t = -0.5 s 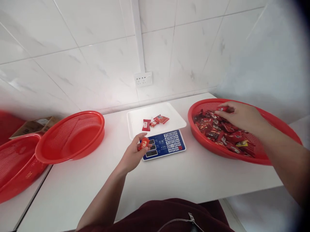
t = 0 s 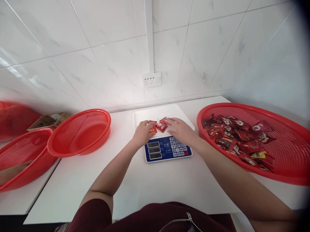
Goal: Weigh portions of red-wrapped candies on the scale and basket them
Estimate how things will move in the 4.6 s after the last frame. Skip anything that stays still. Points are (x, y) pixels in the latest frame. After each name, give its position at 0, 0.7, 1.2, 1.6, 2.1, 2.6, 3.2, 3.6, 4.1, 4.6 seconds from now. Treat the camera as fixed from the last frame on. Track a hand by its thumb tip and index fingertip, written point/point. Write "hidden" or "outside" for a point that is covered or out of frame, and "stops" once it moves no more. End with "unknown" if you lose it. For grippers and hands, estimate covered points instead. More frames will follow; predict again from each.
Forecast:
orange-red wrapped candy: (152, 130) (159, 121) stops
red candy with gold lettering: hidden hidden hidden hidden hidden hidden (263, 124) (190, 150) (167, 124) (167, 126)
small orange-red candy: hidden hidden hidden hidden hidden hidden hidden (200, 157) (207, 166) (206, 169)
small red wrapped candy: (162, 127) (180, 125) stops
left hand: (155, 132)/(156, 123) (128, 127)/(128, 125) (137, 121)/(142, 120) (143, 120)/(147, 118) (144, 119)/(149, 117) (146, 118)/(153, 117) (168, 127)/(163, 117) (199, 151)/(197, 145) (169, 130)/(168, 122) (181, 177)/(184, 178)
right hand: (169, 129)/(165, 120) (227, 150)/(225, 136) (243, 161)/(225, 146) (245, 154)/(235, 142) (259, 147)/(255, 148) (248, 144)/(249, 140) (268, 126)/(262, 119) (203, 153)/(195, 141) (205, 161)/(200, 149) (201, 163)/(197, 152)

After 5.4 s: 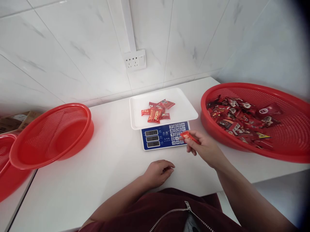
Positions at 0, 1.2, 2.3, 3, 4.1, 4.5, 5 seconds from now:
empty red plastic basket: (51, 136) (51, 136) (51, 136) (50, 137) (80, 127) stops
blue digital scale with white tray: (164, 121) (164, 121) (170, 123) stops
red candy with gold lettering: (155, 115) (155, 115) (155, 115) (155, 115) (162, 115) (156, 111) (130, 116)
small orange-red candy: (187, 136) (172, 114) stops
left hand: (172, 170)/(176, 168) (170, 169)/(174, 165) (140, 141)/(139, 132) (94, 132)/(83, 127) (167, 120)/(164, 106) (155, 116)/(161, 107) (106, 110)/(100, 101)
right hand: (184, 136)/(182, 135) (178, 156)/(177, 159) (199, 139)/(201, 130) (198, 143)/(200, 133) (196, 145)/(199, 134) stops

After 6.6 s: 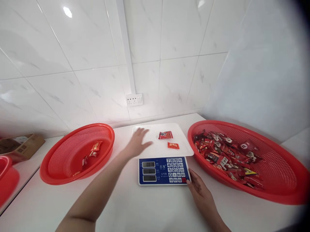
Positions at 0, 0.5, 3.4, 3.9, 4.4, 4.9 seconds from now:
left hand: (151, 142)/(148, 130) (163, 139)/(165, 137) unknown
right hand: (188, 179)/(188, 169) (188, 179)/(188, 169) (238, 179)/(223, 159) (235, 179)/(221, 165) (239, 141)/(238, 138) (179, 143)/(179, 140)

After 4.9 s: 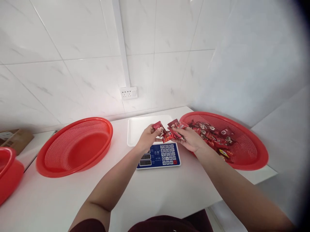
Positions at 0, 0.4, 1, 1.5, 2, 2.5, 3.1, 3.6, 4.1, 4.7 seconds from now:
square red candy with white emblem: (158, 127) (148, 130) stops
small red wrapped candy: hidden hidden hidden (168, 133) (155, 135) stops
square red candy with white emblem: hidden hidden hidden hidden (153, 156) (168, 130) stops
dark red wrapped candy: hidden hidden hidden hidden hidden (162, 167) (156, 127) stops
large red candy with black characters: hidden hidden (163, 186) (156, 183) (157, 177) (153, 172) (151, 173) (159, 179) (157, 171) (166, 146)
left hand: (163, 127)/(162, 127) (156, 136)/(153, 128) (161, 174)/(163, 168) (153, 168)/(156, 170) (153, 165)/(154, 159) (153, 164)/(152, 164) (158, 178)/(149, 157) (161, 181)/(157, 164) (151, 168)/(150, 172) (149, 169)/(149, 164)
right hand: (171, 129)/(171, 126) (178, 140)/(177, 141) (161, 175)/(156, 166) (166, 136)/(165, 129) (158, 155)/(151, 151) (157, 171)/(152, 157) (158, 165)/(153, 154) (160, 181)/(155, 179) (158, 173)/(156, 173) (169, 146)/(169, 149)

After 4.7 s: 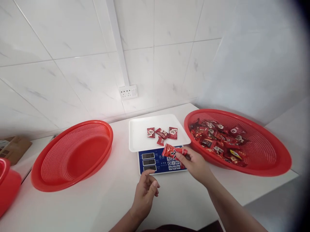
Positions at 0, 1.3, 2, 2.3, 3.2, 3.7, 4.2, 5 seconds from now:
large red candy with black characters: (172, 152) (165, 136) stops
small orange-red candy: hidden hidden hidden (218, 147) (171, 127) stops
long red candy with pale label: hidden hidden hidden hidden hidden hidden (213, 138) (180, 136)
left hand: (155, 179)/(154, 173) (159, 184)/(157, 174) (167, 197)/(170, 193) (168, 198)/(172, 195) (166, 194)/(170, 190) (171, 198)/(175, 195) (170, 198)/(175, 195) (111, 157)/(110, 148)
right hand: (176, 152)/(176, 155) (173, 143)/(166, 136) unknown

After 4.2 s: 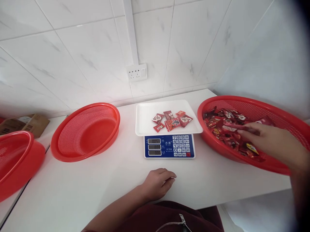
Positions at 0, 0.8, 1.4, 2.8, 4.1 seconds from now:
empty red plastic basket: (86, 131) (86, 131) (93, 132) (89, 135) (89, 135)
square red candy with white emblem: (158, 119) (158, 119) (158, 119) (158, 119) (142, 118)
small red wrapped candy: (159, 127) (159, 127) (159, 127) (212, 174) hidden
large red candy with black characters: (173, 124) (173, 124) (173, 124) (173, 124) (149, 115)
long red candy with pale label: (231, 128) (191, 124) stops
left hand: (172, 180)/(177, 178) (117, 139)/(116, 130) (125, 137)/(122, 131) (179, 177)/(177, 170) (143, 120)/(142, 121)
right hand: (238, 130)/(240, 130) (184, 169)/(180, 167) (182, 169)/(177, 167) (210, 166)/(203, 159) (187, 165)/(182, 163)

